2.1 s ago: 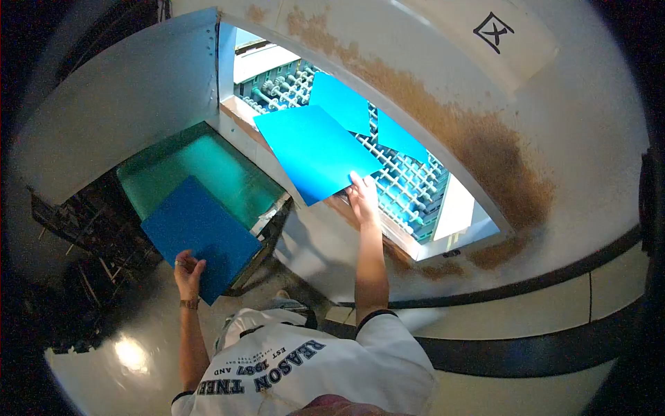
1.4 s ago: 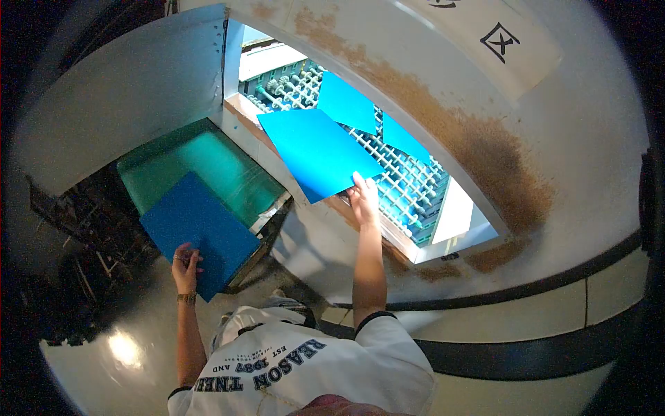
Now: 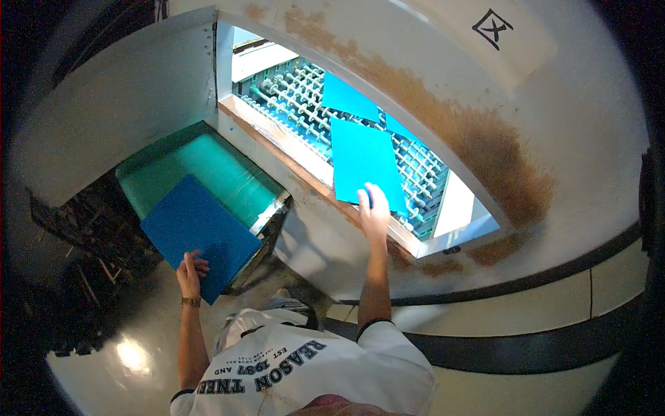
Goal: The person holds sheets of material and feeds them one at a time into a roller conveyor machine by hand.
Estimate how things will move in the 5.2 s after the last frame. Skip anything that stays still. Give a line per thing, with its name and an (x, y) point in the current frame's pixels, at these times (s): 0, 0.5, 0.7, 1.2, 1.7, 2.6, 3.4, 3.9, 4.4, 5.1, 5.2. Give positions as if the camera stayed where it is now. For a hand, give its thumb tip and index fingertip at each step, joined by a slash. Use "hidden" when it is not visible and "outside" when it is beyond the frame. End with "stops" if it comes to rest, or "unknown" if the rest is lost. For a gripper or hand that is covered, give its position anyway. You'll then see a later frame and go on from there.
blue sheet: (364, 164) (367, 157) (368, 156) (371, 156) (373, 150) (373, 150) (384, 148) (391, 138) stops
blue sheet: (199, 235) (199, 235) (199, 235) (193, 239) (197, 236) (306, 116) (304, 118) (305, 118) (313, 111) (328, 103) (328, 103)
left hand: (188, 254)/(195, 250) (169, 268)/(176, 274) (173, 282)/(180, 293) (183, 285)/(189, 299) (192, 280)/(198, 296) (200, 262)/(202, 273) (200, 263)/(203, 274) (198, 263)/(201, 272) (175, 281)/(182, 288) (180, 283)/(188, 293) (181, 281)/(188, 291)
right hand: (364, 193)/(372, 190) (355, 186)/(363, 184) (357, 183)/(364, 182) (370, 192)/(370, 188) (248, 232)/(247, 237) (328, 141)/(322, 139) (366, 166)/(384, 161) (290, 156)/(305, 138) (297, 146)/(310, 133) (272, 210)/(270, 203) (254, 251)/(247, 254)

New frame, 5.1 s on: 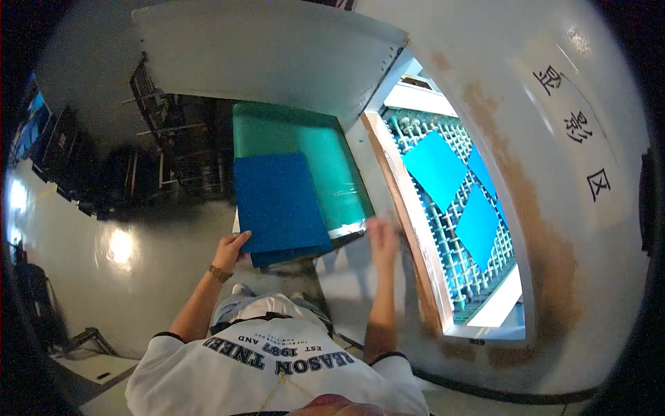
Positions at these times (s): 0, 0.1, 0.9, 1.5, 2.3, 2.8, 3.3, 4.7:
blue sheet: (279, 203) (279, 204) (427, 187) (422, 203) (425, 202) (428, 202) (431, 203) (463, 234)
left hand: (248, 232)/(248, 245) (252, 231)/(251, 243) (272, 226)/(267, 238) (268, 227)/(264, 236) (266, 228)/(262, 237) (270, 227)/(266, 235) (268, 228)/(265, 236) (293, 226)/(292, 218)
right hand: (371, 228)/(371, 221) (335, 250)/(324, 249) (446, 237)/(446, 230) (445, 239)/(440, 240) (445, 240)/(438, 242) (446, 239)/(439, 240) (447, 238)/(440, 241) (448, 258)/(464, 258)

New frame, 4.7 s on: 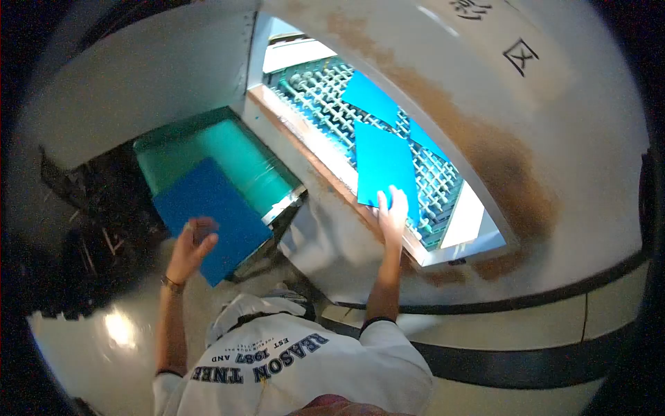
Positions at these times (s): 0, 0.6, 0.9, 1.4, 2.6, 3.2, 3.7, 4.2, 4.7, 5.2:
blue sheet: (384, 168) (375, 164) (378, 162) (383, 161) (388, 163) (388, 163) (388, 163) (388, 163) (402, 148) (416, 142)
blue sheet: (212, 217) (212, 217) (212, 217) (212, 217) (211, 222) (225, 218) (315, 133) (327, 148) (311, 174) (334, 139)
left hand: (214, 239)/(212, 231) outside/(259, 405) outside outside outside outside outside outside outside/(289, 415) outside/(303, 401)
right hand: (387, 195)/(404, 188) (368, 183)/(380, 179) (370, 179)/(381, 177) (370, 175)/(383, 175) (263, 222)/(273, 218) (285, 197)/(282, 199) (387, 147)/(383, 144) (382, 150)/(384, 147) (386, 165)/(399, 162) (331, 155)/(334, 146)

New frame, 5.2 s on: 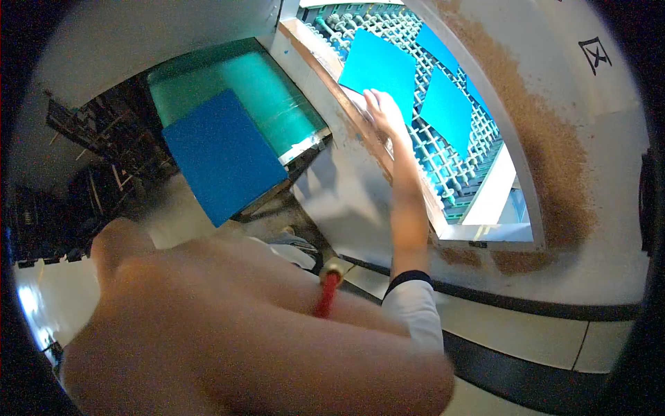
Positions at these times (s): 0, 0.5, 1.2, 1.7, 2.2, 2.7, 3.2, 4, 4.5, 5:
blue sheet: (380, 73) (386, 61) (418, 54) stops
blue sheet: (223, 154) (223, 154) (200, 164) (209, 164) (220, 159) (226, 156) (280, 116) (427, 138) stops
blue sheet: hidden hidden hidden hidden hidden (216, 148) (216, 148) (216, 148) (220, 147) (201, 155)
right hand: (365, 101)/(370, 91) (370, 75)/(381, 69) (241, 215)/(237, 190) (286, 176)/(296, 167) (286, 171)/(288, 176) (294, 155)/(291, 152) (338, 148)/(335, 143) (410, 175)/(424, 169) (422, 167)/(427, 160) (336, 189)/(324, 197)

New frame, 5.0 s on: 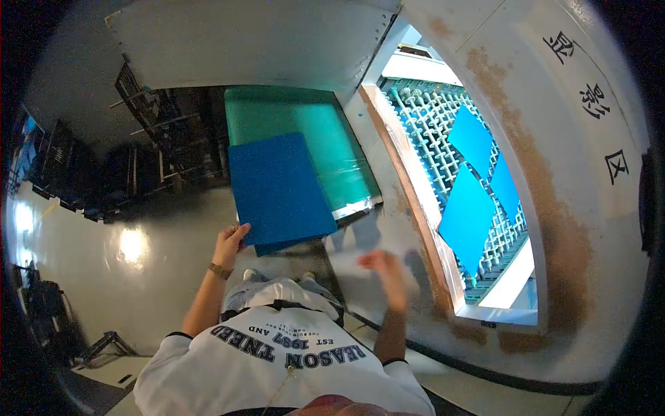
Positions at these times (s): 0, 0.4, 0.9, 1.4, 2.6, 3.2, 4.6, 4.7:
blue sheet: (467, 218) (467, 218) (467, 218) (474, 218) (513, 214) stops
blue sheet: (279, 190) (308, 205) (433, 141) (434, 151) (441, 149) (478, 158) stops
left hand: (247, 226)/(244, 238) (267, 240)/(264, 254) (288, 222)/(289, 223) (287, 222)/(284, 227) (284, 223)/(281, 229) (370, 246)/(368, 243) (330, 306)/(345, 296) (328, 305)/(344, 298)
right hand: (385, 253)/(371, 257) (346, 225)/(343, 216) (443, 186)/(437, 178) (459, 226)/(470, 223) (422, 169)/(431, 164) (295, 397)/(251, 390) (192, 354)/(165, 336) (188, 350)/(161, 332)

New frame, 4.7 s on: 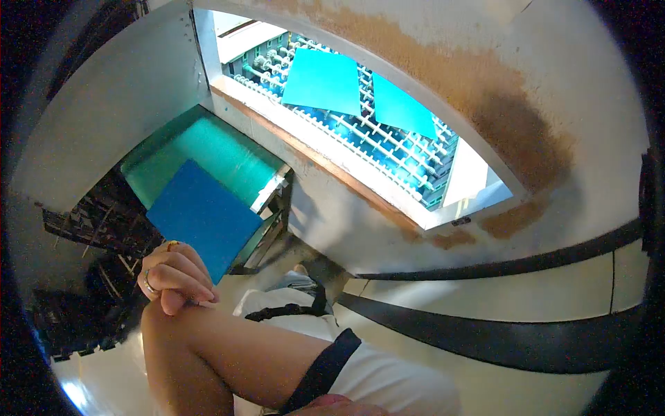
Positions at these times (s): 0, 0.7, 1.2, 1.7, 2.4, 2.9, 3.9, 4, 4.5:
left hand: (167, 314)/(200, 298) (172, 310)/(203, 297) (166, 309)/(200, 296) (173, 307)/(200, 292) (181, 299)/(206, 287) (192, 301)/(210, 291) (252, 271)/(251, 263) (236, 280)/(237, 274) (204, 269)/(205, 283)
right hand: (156, 392)/(142, 388) (136, 384)/(126, 380) (125, 380)/(116, 374) (116, 379)/(109, 372) (109, 371)/(103, 363) (111, 375)/(105, 367) (130, 381)/(125, 379) (135, 320)/(129, 318) (263, 265)/(273, 273)

